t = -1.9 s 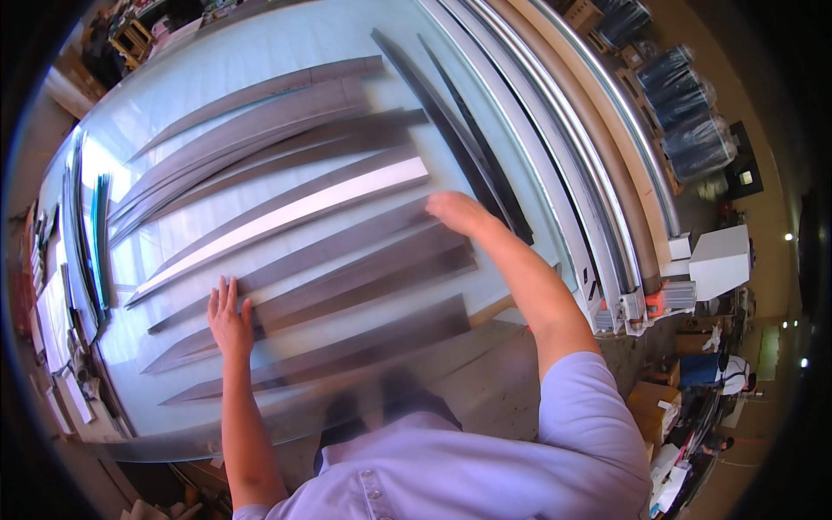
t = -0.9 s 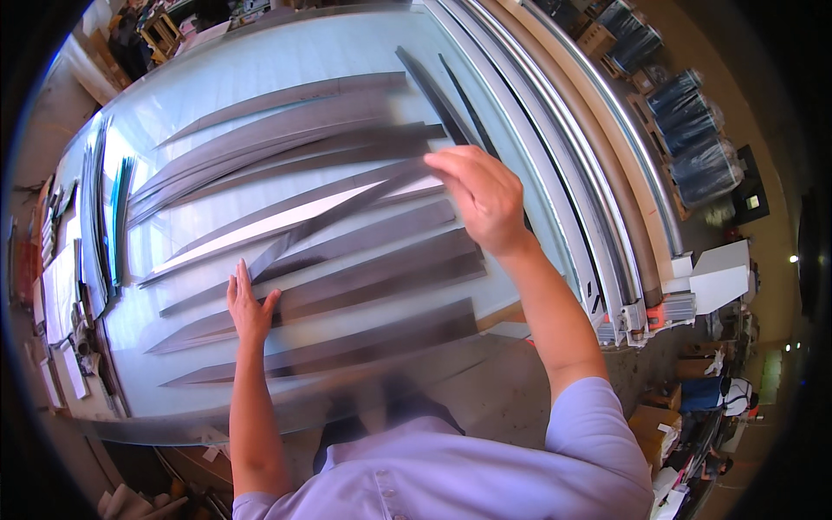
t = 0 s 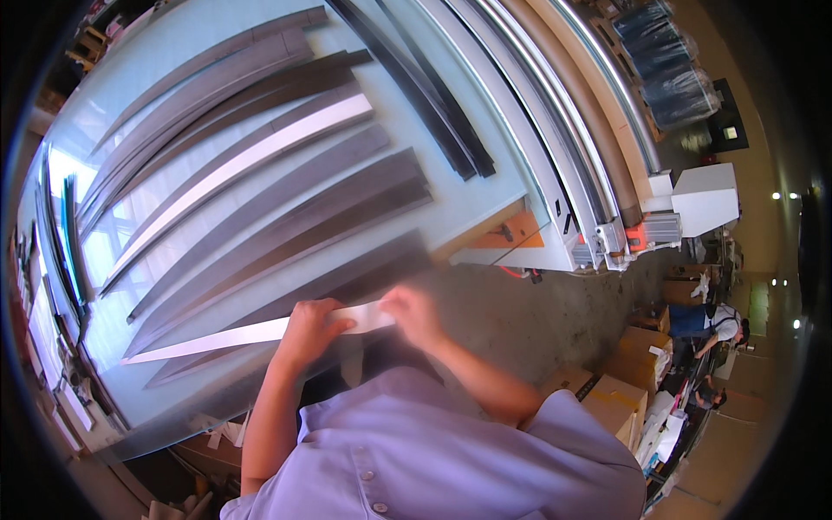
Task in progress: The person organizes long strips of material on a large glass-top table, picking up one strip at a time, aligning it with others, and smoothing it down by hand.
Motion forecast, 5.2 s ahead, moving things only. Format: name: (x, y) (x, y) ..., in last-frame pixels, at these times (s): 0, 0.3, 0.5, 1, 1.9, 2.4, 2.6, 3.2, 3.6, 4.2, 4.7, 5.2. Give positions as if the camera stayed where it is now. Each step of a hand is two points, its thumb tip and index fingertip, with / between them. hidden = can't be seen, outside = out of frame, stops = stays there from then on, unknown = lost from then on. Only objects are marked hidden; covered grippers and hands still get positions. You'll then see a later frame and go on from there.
tapered strip with white and grey faces: (260, 333) (254, 301) (260, 283) (273, 271) (278, 263) (302, 240) (325, 226) (374, 208) (364, 221) (349, 223) (435, 230) (455, 237)
left hand: (351, 325)/(343, 310) (333, 261)/(321, 264) (357, 227)/(342, 236) (367, 215)/(351, 221) (369, 215)/(357, 223) (296, 250)/(278, 248) (259, 245)/(248, 252) (313, 207)/(300, 214) (310, 223)/(297, 231) (295, 231)/(282, 242) (356, 215)/(344, 218) (333, 197)/(316, 196)
right hand: (379, 303)/(382, 305) (420, 227)/(415, 213) (420, 198)/(408, 185) (409, 206)/(400, 180) (414, 203)/(405, 177) (445, 198)/(439, 172) (490, 198)/(487, 172) (544, 220)/(550, 195) (389, 195)/(405, 160) (503, 173)/(533, 147) (533, 212)/(564, 187) (568, 240)/(598, 221)

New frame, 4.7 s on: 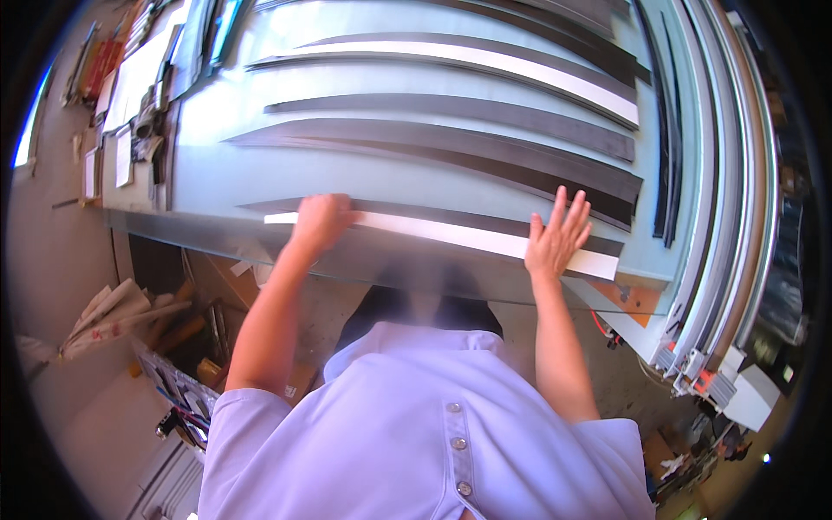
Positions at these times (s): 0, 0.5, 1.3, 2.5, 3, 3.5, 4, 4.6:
tapered strip with white and grey faces: (435, 230) (455, 237) (454, 240) (444, 253) (448, 240) (463, 209) (449, 231) (492, 82)
wide dark pointed strip: (435, 214) (435, 214) (435, 214) (435, 214) (435, 214) (445, 212) (440, 228) (500, 65)
left hand: (356, 215)/(343, 218) (333, 197)/(316, 196) (296, 186)/(279, 183) (303, 152)/(273, 126) (284, 145)/(250, 135) (342, 206)/(314, 187) (424, 268)/(408, 276) (423, 206)/(408, 207)
right hand: (533, 212)/(564, 187) (568, 240)/(598, 222) (569, 243)/(598, 225) (619, 266)/(643, 256) (627, 258)/(648, 250) (530, 270)/(538, 230) (517, 276)/(514, 242) (568, 124)/(568, 98)

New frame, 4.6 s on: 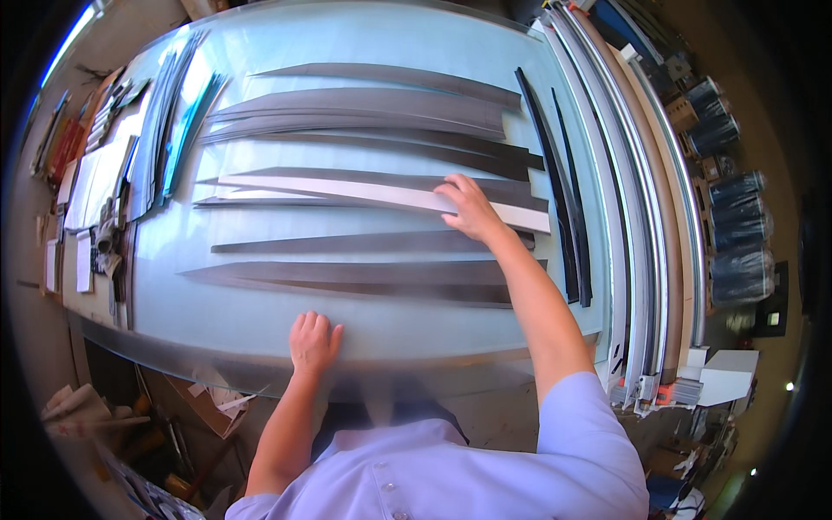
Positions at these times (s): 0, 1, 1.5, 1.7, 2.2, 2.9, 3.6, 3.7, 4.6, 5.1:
wide dark pointed strip: (358, 274) (376, 274) (375, 341) (370, 341) (373, 332) stops
tapered strip with white and grey faces: (364, 242) (364, 242) (364, 242) (364, 242) (389, 231) (422, 282) (383, 352) (387, 351) (401, 350) (390, 343)
left hand: (338, 326)/(326, 329) (329, 320)/(322, 318) (327, 350)/(338, 335) (336, 355)/(337, 332) (309, 257)/(301, 229) (261, 253)/(262, 245) (481, 345)/(465, 346) (488, 343)/(473, 346) (490, 342)/(473, 345) (345, 348)/(330, 348)
right hand: (447, 215)/(439, 193) (442, 299)/(443, 291) (428, 363)/(428, 358) (509, 281)/(506, 278) (523, 244)/(520, 236) (541, 302)/(541, 305) (525, 334)/(520, 319) (522, 337)/(519, 321) stops

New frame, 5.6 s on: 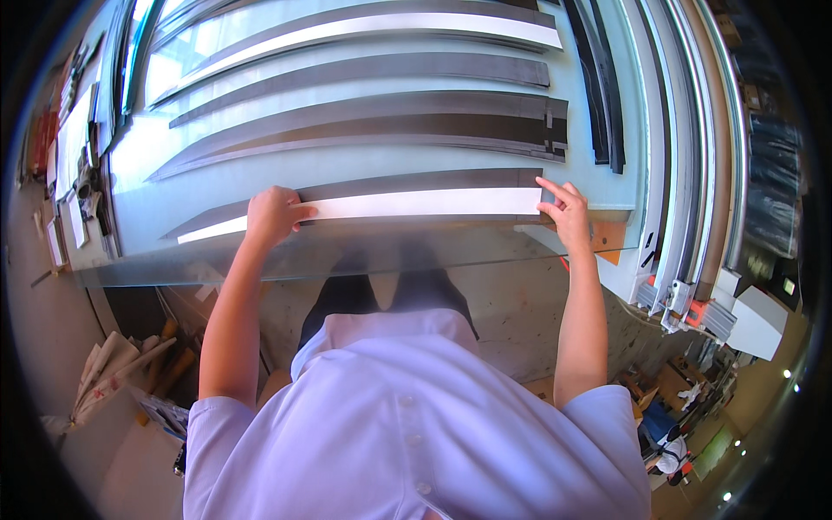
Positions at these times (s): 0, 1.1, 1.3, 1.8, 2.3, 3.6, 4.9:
tapered strip with white and grey faces: (367, 205) (370, 207) (369, 205) (333, 211) (304, 213) (308, 212) (289, 215)
left hand: (311, 209)/(296, 218) (314, 213)/(301, 223) (324, 211)/(311, 221) (284, 216)/(272, 221) (208, 226)/(201, 235) (179, 218)/(170, 225) (175, 191)/(147, 186)
right hand: (540, 208)/(540, 179) (502, 163)/(535, 133) (525, 161)/(557, 137) (406, 160)/(428, 120) (413, 160)/(433, 120) (417, 157)/(441, 119) (550, 167)/(576, 151)

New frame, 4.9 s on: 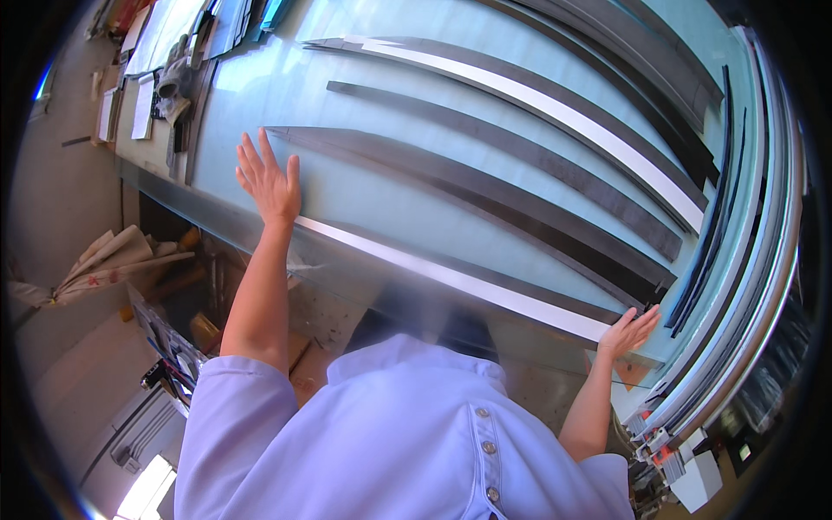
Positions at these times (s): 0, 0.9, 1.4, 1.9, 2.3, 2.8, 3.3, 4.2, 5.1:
wide dark pointed strip: (449, 263) (497, 256) (574, 101) (577, 105) (576, 105) (556, 82) stops
tapered strip with white and grey faces: (445, 276) (494, 279) (571, 118) (572, 120) (569, 121) (551, 97) stops
wide dark pointed strip: hidden hidden hidden hidden hidden (538, 210) (533, 206) (518, 247) (494, 240)
tapered strip with white and grey faces: (517, 146) (517, 146) (517, 146) (517, 146) (517, 146) (517, 146) (517, 146) (517, 146) (539, 148)
left hand: (296, 156)/(261, 132) (446, 283)/(473, 247) (528, 116)/(551, 76) (513, 109)/(540, 67) (516, 109)/(542, 72) (518, 147)/(543, 122) (503, 225)/(526, 201) (473, 251)/(502, 242) unknown
right hand: (634, 309)/(657, 307) (552, 330)/(570, 303) (630, 178)/(641, 153) (692, 214)/(696, 207) (658, 204)/(681, 160) (650, 236)/(655, 228) (644, 277)/(657, 263) (652, 307)/(650, 306) (668, 243)/(669, 239)

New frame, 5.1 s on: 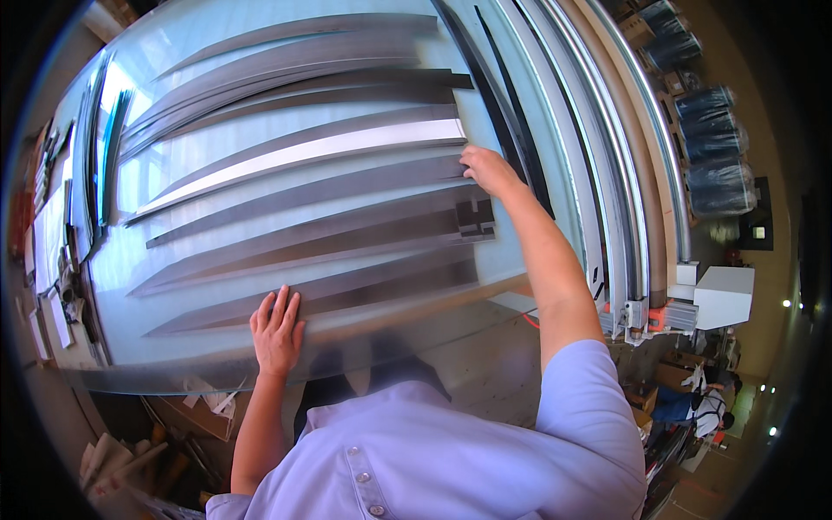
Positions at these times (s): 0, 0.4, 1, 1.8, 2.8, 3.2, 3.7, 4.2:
tapered strip with white and grey faces: (309, 192) (310, 193) (290, 185) (340, 261) (318, 292) (318, 301) (323, 307) (327, 307)
right hand: (465, 168)/(464, 164) (471, 151)/(470, 153) (450, 126)/(442, 116) (477, 332)/(476, 334) (470, 263)/(464, 246) (467, 271)/(463, 247) stops

